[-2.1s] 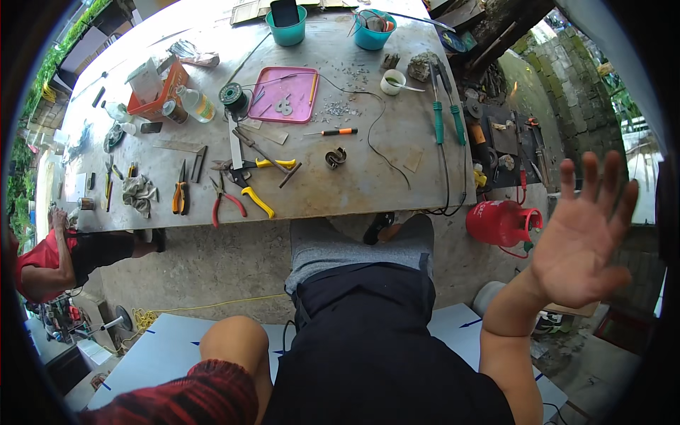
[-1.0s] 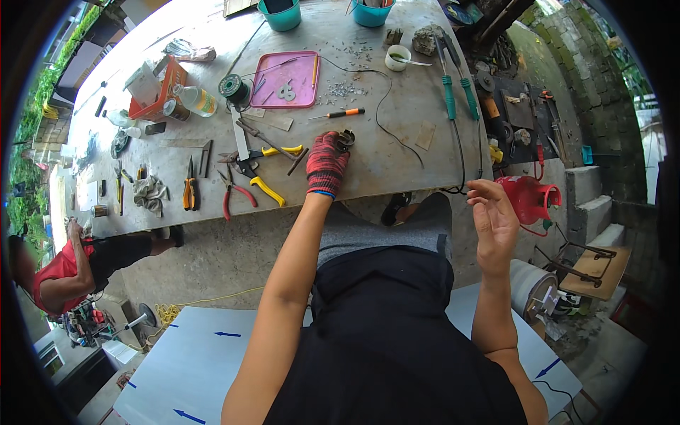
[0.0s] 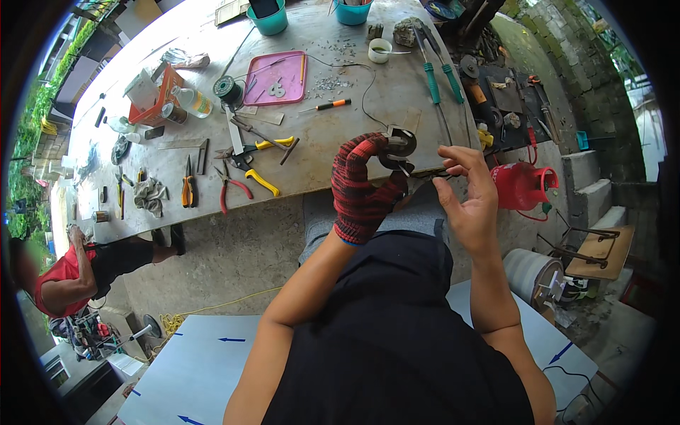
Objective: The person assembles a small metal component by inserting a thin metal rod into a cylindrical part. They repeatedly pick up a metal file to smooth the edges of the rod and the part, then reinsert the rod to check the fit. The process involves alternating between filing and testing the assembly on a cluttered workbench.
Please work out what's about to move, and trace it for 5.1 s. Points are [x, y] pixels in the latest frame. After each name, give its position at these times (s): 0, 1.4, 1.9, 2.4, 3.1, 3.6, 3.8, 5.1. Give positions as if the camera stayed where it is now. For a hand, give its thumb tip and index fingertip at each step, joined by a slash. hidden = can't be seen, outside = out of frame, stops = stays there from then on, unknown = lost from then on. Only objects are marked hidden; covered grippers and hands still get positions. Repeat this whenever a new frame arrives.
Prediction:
round S-shaped metal part: [396, 149] [403, 179] [398, 182] [388, 186] [344, 183] [309, 185] [303, 177] [286, 152]
left hand: [400, 171]/[381, 140] [419, 197]/[392, 161] [422, 201]/[394, 165] [417, 201]/[389, 166] [374, 202]/[345, 173] [335, 204]/[313, 184] [328, 200]/[308, 182] [323, 192]/[299, 170]
right hand: [438, 180]/[445, 150] [430, 186]/[435, 154] [426, 186]/[429, 156] [420, 185]/[423, 155] [417, 180]/[418, 152] [391, 153]/[390, 141] [376, 135]/[377, 127] [343, 106]/[343, 102]

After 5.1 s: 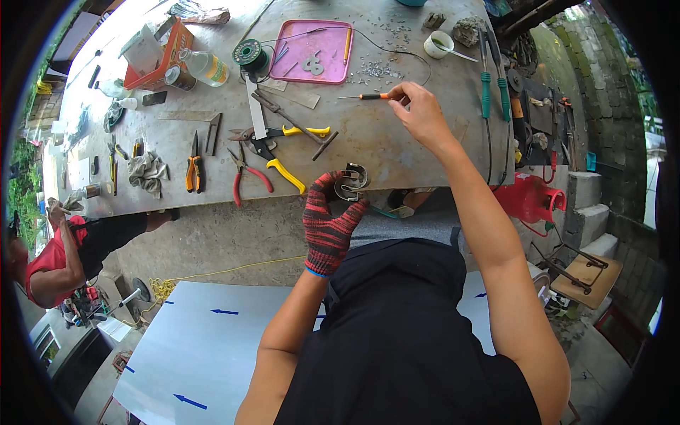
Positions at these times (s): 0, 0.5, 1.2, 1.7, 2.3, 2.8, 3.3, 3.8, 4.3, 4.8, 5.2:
round S-shaped metal part: [352, 182] [351, 183] [336, 177] [333, 178] [335, 180] [328, 178] [326, 178] [334, 183] [378, 201] [397, 215] [402, 226]
left hand: [363, 203]/[338, 174] [361, 204]/[339, 177] [345, 194]/[326, 173] [341, 195]/[323, 174] [344, 197]/[326, 176] [337, 195]/[317, 174] [337, 195]/[316, 174] [346, 202]/[325, 177] [381, 221]/[365, 188] [400, 237]/[387, 201] [402, 248]/[393, 214]
right hand: [393, 102]/[393, 96] [402, 108]/[403, 103] [368, 83]/[364, 80] [371, 79]/[373, 77] [376, 81]/[377, 77] [356, 77]/[356, 75] [380, 111]/[382, 110] [401, 128]/[399, 122] [435, 171]/[435, 166] [439, 219]/[443, 215] [434, 228]/[436, 226]

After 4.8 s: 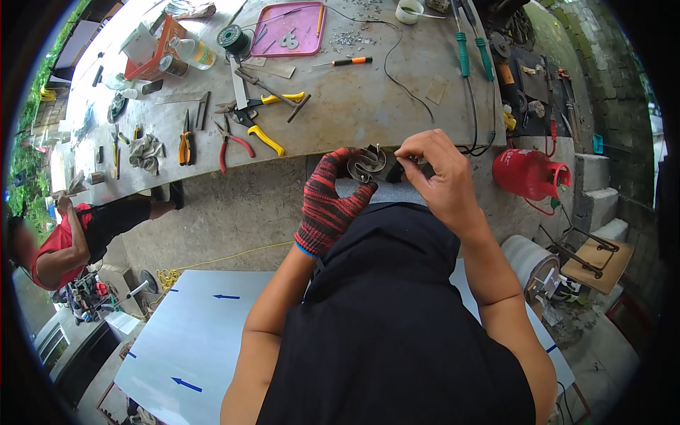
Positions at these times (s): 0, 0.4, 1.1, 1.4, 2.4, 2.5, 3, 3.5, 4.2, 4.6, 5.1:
round S-shaped metal part: [367, 164] [372, 176] [376, 181] [373, 175] [393, 161] [393, 159] [371, 165] [370, 193] [367, 190] [371, 199] [372, 192]
left hand: [371, 188]/[355, 150] [375, 199]/[362, 162] [374, 202]/[366, 165] [364, 199]/[356, 163] [354, 181]/[360, 159] [352, 182]/[359, 160] [351, 191]/[341, 151] [358, 215]/[350, 182] [356, 220]/[346, 183] [364, 229]/[354, 191] [369, 223]/[357, 186]
right hand: [406, 160]/[407, 152] [402, 171]/[402, 166] [406, 175]/[405, 168] [412, 172]/[415, 165] [380, 172]/[382, 155] [380, 172]/[381, 157] [391, 172]/[391, 159] [405, 188]/[403, 180] [410, 194]/[408, 187] stops

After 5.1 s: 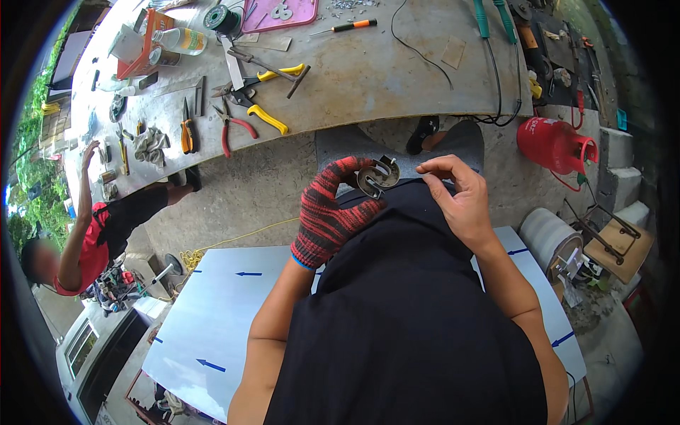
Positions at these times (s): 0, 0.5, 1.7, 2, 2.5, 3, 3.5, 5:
round S-shaped metal part: [378, 176] [392, 168] [392, 97] [391, 89] [389, 93] [390, 93] [390, 93] [396, 90]
long rusty hand tool with bent tip: hidden hidden [571, 53] [571, 53] [571, 53] [569, 44] [586, 37] [436, 110]
left hand: [381, 206]/[365, 165] [398, 199]/[381, 157] [385, 121]/[368, 98] [380, 117]/[359, 98] [371, 129]/[347, 111] [356, 142]/[328, 110] [355, 124]/[350, 102] [390, 74]/[378, 83]
right hand: [429, 177]/[426, 169] [441, 171]/[440, 162] [529, 108]/[528, 103] [567, 87]/[569, 84] [572, 70]/[579, 68] [574, 67]/[577, 64] [582, 59]/[587, 57] [456, 154]/[456, 118]

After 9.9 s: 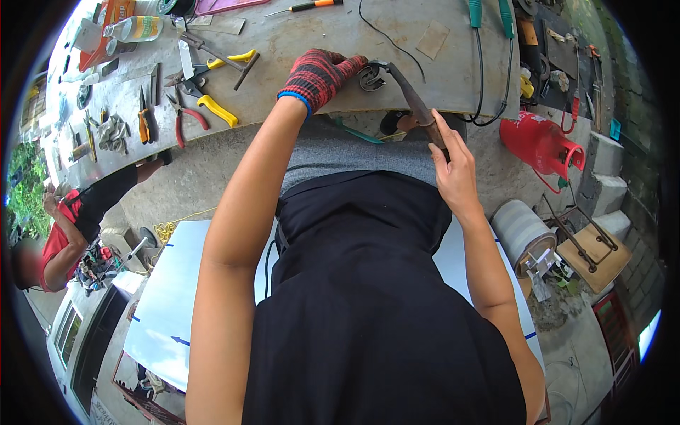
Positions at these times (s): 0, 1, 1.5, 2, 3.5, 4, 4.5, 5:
long rusty hand tool with bent tip: [415, 102] [439, 101] [439, 102] [439, 104] [452, 99] [457, 97] [551, 88] [586, 56]
left hand: [363, 61]/[342, 68] [363, 61]/[343, 71] [364, 62]/[343, 71] [361, 63]/[340, 72] [354, 70]/[363, 61] [355, 74]/[362, 63] [329, 76]/[331, 60] [309, 84]/[309, 73]
right hand: [434, 147]/[437, 109] [449, 152]/[458, 114] [449, 152]/[458, 114] [449, 154]/[457, 116] [457, 149]/[467, 116] [460, 148]/[472, 114] [541, 121]/[554, 107] [581, 69]/[589, 70]

